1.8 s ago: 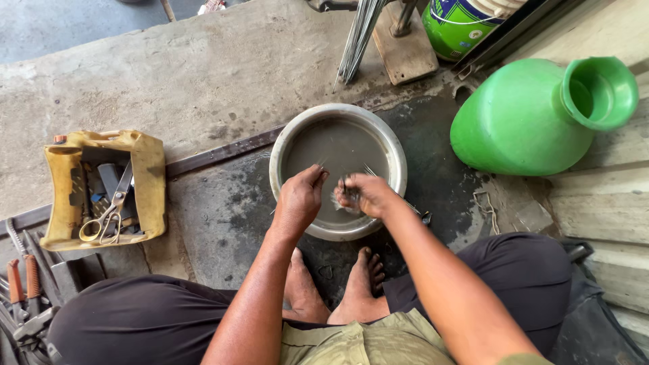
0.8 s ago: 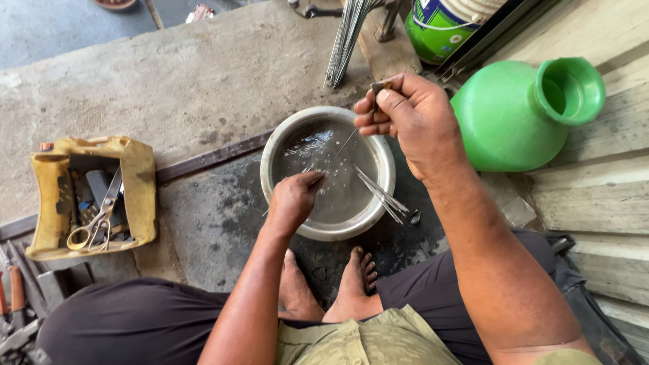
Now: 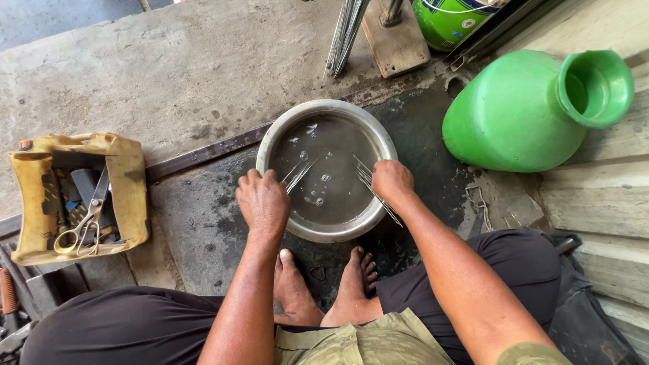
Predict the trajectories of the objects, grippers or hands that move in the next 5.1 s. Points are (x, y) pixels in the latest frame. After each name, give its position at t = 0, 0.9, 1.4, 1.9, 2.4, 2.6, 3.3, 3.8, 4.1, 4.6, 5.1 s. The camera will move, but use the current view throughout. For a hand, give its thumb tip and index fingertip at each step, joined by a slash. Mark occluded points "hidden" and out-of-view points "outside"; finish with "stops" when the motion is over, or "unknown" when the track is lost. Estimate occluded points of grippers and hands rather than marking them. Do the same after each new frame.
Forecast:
small folded piece of sandpaper: hidden (334, 212) (336, 199) (337, 184) (341, 186) (346, 192) (348, 190) (343, 183) (339, 175) (344, 183) (356, 172)
thin metal bicycle spoke: hidden (326, 199) (318, 191) (339, 180) (344, 175) (348, 176) (351, 172) (351, 172) (348, 172) (354, 172) (361, 171)
left hand: (282, 184)/(271, 179) (338, 219)/(333, 221) (322, 211)/(322, 215) (340, 214)/(343, 217) (345, 211)/(349, 218) (345, 212)/(349, 219) (347, 211)/(353, 220) (348, 211)/(354, 219) (347, 210)/(351, 219) (345, 212)/(348, 212) (347, 215)/(348, 212)
right hand: (378, 174)/(378, 176) (329, 203)/(331, 208) (344, 202)/(338, 195) (343, 183)/(342, 181) (346, 182)/(346, 180) (347, 179)/(346, 176) (351, 177)/(351, 180) (351, 181)/(349, 176) (364, 173)/(354, 175) (352, 184)/(352, 181) (361, 172)/(363, 175)

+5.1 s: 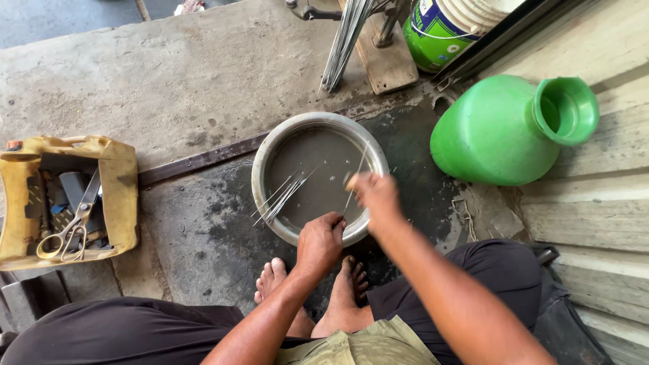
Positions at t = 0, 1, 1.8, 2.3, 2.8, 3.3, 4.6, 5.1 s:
small folded piece of sandpaper: (351, 181) (382, 146) (363, 174) (365, 177) (384, 148) (341, 197) (325, 223) (313, 228)
thin metal bicycle spoke: (356, 180) (367, 183) (368, 176) (366, 180) (367, 184) (356, 170) (325, 223) (313, 223)
left hand: (342, 223)/(343, 220) (347, 216)/(350, 217) (348, 214)/(348, 211) (352, 217)/(357, 227) (352, 218)/(346, 225) (343, 209)/(341, 214) (319, 189)/(322, 194) (307, 182)/(299, 189)
right hand: (355, 182)/(357, 184) (382, 153)/(385, 157) (365, 178)/(373, 179) (370, 179)/(371, 178) (379, 162)/(384, 163) (349, 194)/(349, 196) (325, 222)/(327, 227) (313, 224)/(316, 228)

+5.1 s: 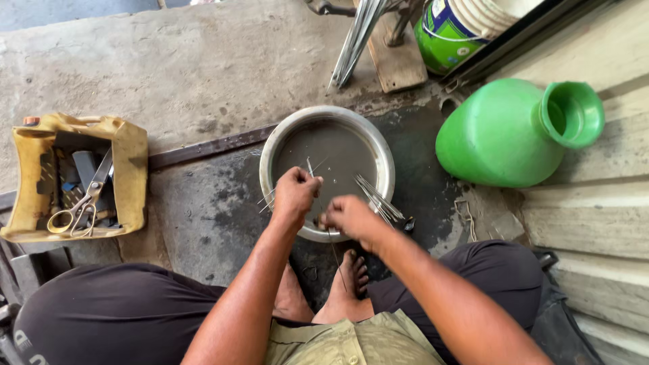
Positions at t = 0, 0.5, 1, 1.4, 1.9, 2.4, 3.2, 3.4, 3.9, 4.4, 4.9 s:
small folded piece of sandpaper: (322, 222) (336, 257) (347, 260) (341, 245) (342, 215) (336, 234) (352, 253) (351, 251) (341, 221) (343, 254) (355, 198)
thin metal bicycle spoke: (323, 217) (315, 207) (324, 209) (326, 212) (344, 221) (330, 204) (327, 189) (322, 190) (338, 198) (325, 190) (328, 187)
left hand: (320, 176)/(312, 183) (304, 169)/(301, 177) (314, 172)/(313, 178) (321, 181)/(311, 188) (339, 191)/(331, 198) (321, 173)/(324, 174) (332, 188)/(338, 188) (334, 188)/(323, 198) (345, 190)/(335, 195) (327, 176)/(330, 179) (322, 173)/(323, 171)
right hand: (323, 218)/(326, 222) (338, 253)/(338, 260) (343, 255)/(345, 257) (342, 241)/(343, 246) (344, 219)/(343, 224) (337, 230)/(339, 233) (350, 245)/(353, 248) (350, 243)/(354, 246) (344, 220)/(345, 225) (345, 245)/(346, 248) (355, 200)/(358, 198)

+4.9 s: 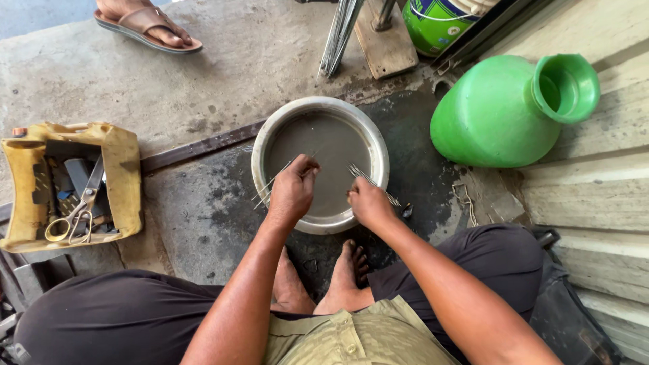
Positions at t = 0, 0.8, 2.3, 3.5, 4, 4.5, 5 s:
small folded piece of sandpaper: (351, 194) (329, 176) hidden (341, 197) (344, 189) (342, 180) (346, 175)
thin metal bicycle spoke: hidden hidden hidden (336, 182) (331, 170) (343, 171) (348, 167)
left hand: (313, 170)/(314, 168) (321, 181)/(325, 178) (270, 180)/(271, 178) (342, 213)/(340, 217) (332, 203)/(335, 212) (344, 209)/(346, 220) (344, 210)/(351, 217)
right hand: (351, 196)/(354, 194) (332, 162)/(328, 165) (361, 185)/(367, 186) (338, 189)/(336, 191) (349, 180)/(349, 177) (347, 175)/(343, 173) (357, 168)/(352, 167)

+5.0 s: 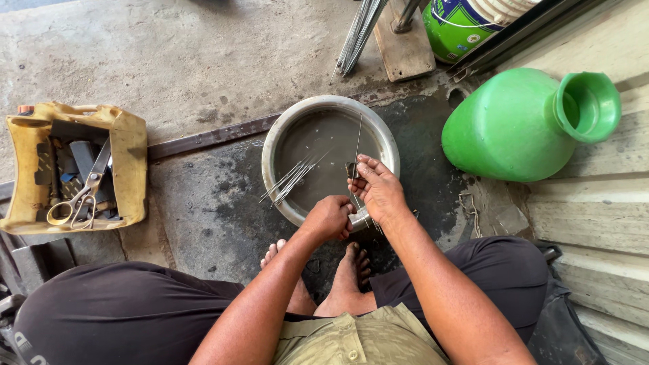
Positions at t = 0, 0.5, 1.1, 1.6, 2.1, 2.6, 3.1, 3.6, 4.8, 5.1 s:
small folded piece of sandpaper: (352, 170) (353, 172) (352, 191) (365, 180) (403, 147) (404, 150) (356, 187) (380, 163) (336, 243) (328, 198)
thin metal bicycle spoke: (355, 162) (362, 160) (364, 178) (375, 174) (378, 181) (382, 181) (380, 163) (383, 169) (316, 186) (327, 195)
left hand: (349, 207)/(355, 214) (347, 207)/(351, 214) (354, 207)/(352, 206) (355, 211)/(353, 212) (353, 214)/(348, 212) (362, 211)/(359, 210) (360, 198)/(364, 203) (360, 200)/(362, 208) (311, 159)/(312, 162) (330, 172)/(320, 179)
right hand: (364, 164)/(359, 162) (358, 175)/(358, 175) (365, 189)/(367, 192) (369, 181)/(374, 182) (409, 148)/(411, 153) (406, 151)/(409, 156) (368, 185)/(369, 187) (385, 162)/(388, 164) (342, 238)/(346, 245) (329, 204)/(335, 210)

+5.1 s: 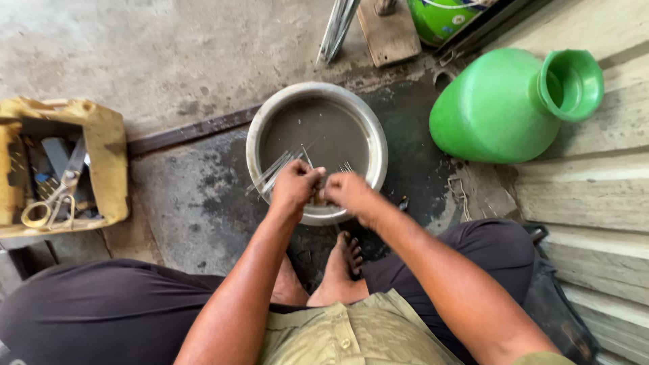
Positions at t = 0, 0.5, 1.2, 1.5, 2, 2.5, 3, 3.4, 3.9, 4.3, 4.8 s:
small folded piece of sandpaper: (321, 196) (324, 239) (329, 201) (335, 233) (324, 203) (343, 262) (334, 262) (331, 261) (327, 248) (363, 153) (415, 136)
thin metal bicycle spoke: (319, 193) (307, 188) (338, 223) (326, 209) (328, 204) (318, 207) (304, 201) (304, 200) (311, 200) (367, 161) (394, 175)
left hand: (322, 169)/(313, 177) (298, 158)/(303, 158) (331, 180)/(320, 187) (314, 173)/(321, 175) (329, 175)/(317, 183) (301, 167)/(308, 167) (289, 155)/(290, 163) (283, 153)/(289, 151) (307, 162)/(304, 171) (354, 203)/(364, 209) (371, 216)/(367, 212)
right hand: (322, 201)/(328, 207) (332, 235)/(335, 238) (332, 208)/(336, 213) (338, 225)/(341, 230) (327, 203)/(331, 207) (344, 257)/(350, 263) (339, 260)/(345, 264) (337, 254)/(340, 258) (333, 242)/(335, 243) (367, 150)/(366, 155) (417, 136)/(417, 137)

